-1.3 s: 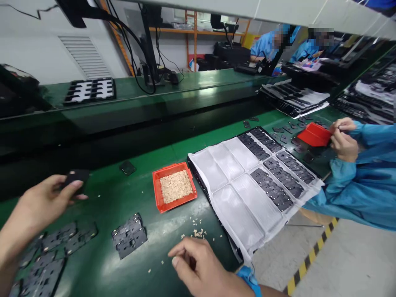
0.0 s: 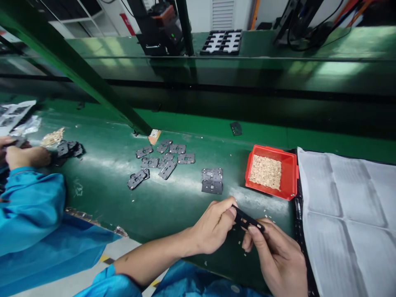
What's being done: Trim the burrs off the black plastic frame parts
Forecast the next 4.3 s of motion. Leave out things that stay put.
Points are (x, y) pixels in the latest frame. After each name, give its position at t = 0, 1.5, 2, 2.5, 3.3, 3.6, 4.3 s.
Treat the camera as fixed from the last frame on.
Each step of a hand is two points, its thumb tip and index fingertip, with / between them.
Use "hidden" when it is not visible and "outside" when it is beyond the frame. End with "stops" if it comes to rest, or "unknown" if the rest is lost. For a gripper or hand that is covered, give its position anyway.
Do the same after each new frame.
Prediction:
black plastic frame part: (247, 222) (263, 227) (261, 230) (260, 231) (258, 225) (256, 224) (258, 227)
left hand: (236, 206)/(231, 222) (257, 228)/(249, 242) unknown
right hand: (251, 227)/(248, 244) (279, 235)/(278, 230) (285, 235)/(271, 230) (279, 231)/(269, 233) (276, 227)/(275, 224) (272, 227)/(267, 226) (276, 233)/(271, 230)

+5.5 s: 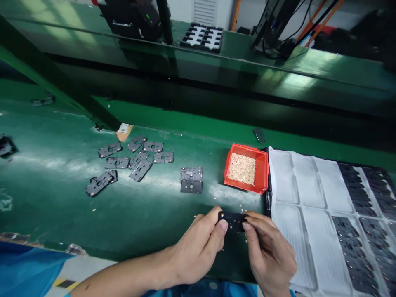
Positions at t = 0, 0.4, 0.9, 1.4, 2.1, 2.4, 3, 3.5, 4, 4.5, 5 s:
black plastic frame part: (233, 221) (232, 221) (230, 216) (220, 215) (228, 215) (226, 215) (221, 217) (224, 219) (225, 222) (226, 224) (227, 226)
left hand: (229, 219)/(221, 237) (229, 218)/(220, 237) (223, 214)/(218, 230) (216, 215)/(213, 228) (219, 212)/(223, 224) (215, 209)/(216, 222) (208, 203)/(208, 222) (213, 213)/(218, 228) (213, 219)/(221, 229) (212, 221)/(221, 236) (212, 226)/(221, 236)
right hand: (246, 227)/(247, 225) (246, 225)/(242, 223) (250, 222)/(252, 215) (240, 220)/(235, 213) (235, 218)/(230, 220) (233, 220)/(227, 221) (225, 224)/(223, 205) (233, 219)/(226, 215) (232, 218)/(227, 214) (234, 222)/(230, 220) (235, 221)/(228, 221)

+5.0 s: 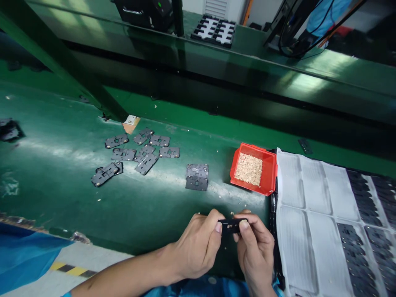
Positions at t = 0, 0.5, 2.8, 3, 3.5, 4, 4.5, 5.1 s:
black plastic frame part: (233, 225) (228, 222) (200, 154) stops
black plastic frame part: (160, 140) (160, 140) hidden hidden hidden (214, 213) (235, 216) (241, 222)
left hand: (220, 225)/(227, 236) (219, 212)/(220, 234) unknown

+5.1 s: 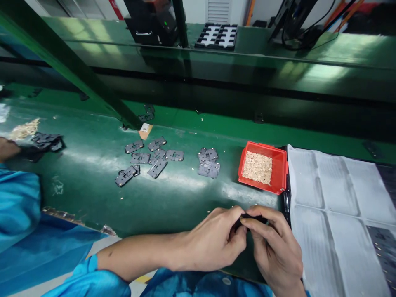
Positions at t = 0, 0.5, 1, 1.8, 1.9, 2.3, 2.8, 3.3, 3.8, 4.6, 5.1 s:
black plastic frame part: (250, 219) (251, 219) (252, 217) (250, 218) (250, 218) (248, 221) (247, 226) (235, 214) (242, 221) (248, 223) (252, 225)
left hand: (243, 233)/(241, 234) (248, 234)/(245, 234) (250, 232)/(247, 232) (249, 232)/(246, 234) (248, 232)/(246, 233) (247, 234)/(247, 236) (249, 240)/(248, 240) (234, 215)/(223, 225) (241, 221)/(230, 235) (245, 227)/(238, 240) (248, 226)/(237, 241)
right hand: (255, 224)/(242, 223) (259, 225)/(247, 224) (259, 224)/(248, 225) (257, 223)/(246, 223) (257, 223)/(245, 224) (257, 224)/(251, 225) (255, 223)/(246, 227) (266, 222)/(261, 220) (262, 223)/(255, 222) (266, 225)/(260, 226) (270, 228)/(264, 227)

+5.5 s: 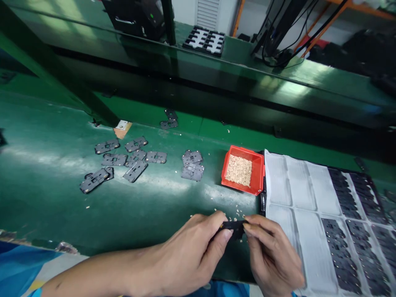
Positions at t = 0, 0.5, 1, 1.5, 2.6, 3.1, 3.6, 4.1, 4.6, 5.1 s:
black plastic frame part: (233, 228) (231, 226) (232, 229) (228, 227) (228, 226) (225, 219) (221, 217) (219, 218) stops
left hand: (229, 230)/(222, 244) (228, 230)/(219, 245) (228, 231)/(219, 245) (228, 229)/(217, 243) (224, 225)/(217, 240) (214, 216)/(209, 230) (210, 210)/(208, 227) (209, 207)/(205, 225) (208, 208)/(205, 227) (209, 210)/(207, 230)
right hand: (251, 229)/(244, 228) (247, 226)/(239, 228) (249, 231)/(245, 232) (245, 228)/(240, 233) (244, 223)/(240, 230) (248, 225)/(241, 210) (232, 223)/(231, 207) (228, 224)/(229, 213) (227, 229)/(227, 218) (230, 217)/(228, 219)

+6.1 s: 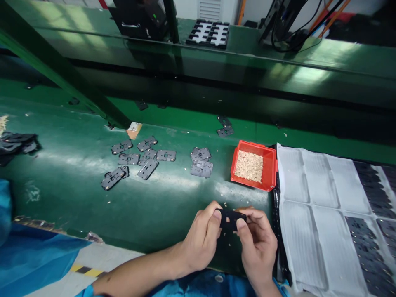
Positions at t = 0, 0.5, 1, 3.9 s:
black plastic frame part: (231, 219) (231, 221) (230, 220) (204, 169)
left hand: (219, 208)/(219, 226) (220, 215)/(223, 230) (218, 213)/(220, 230) (204, 164)/(202, 166)

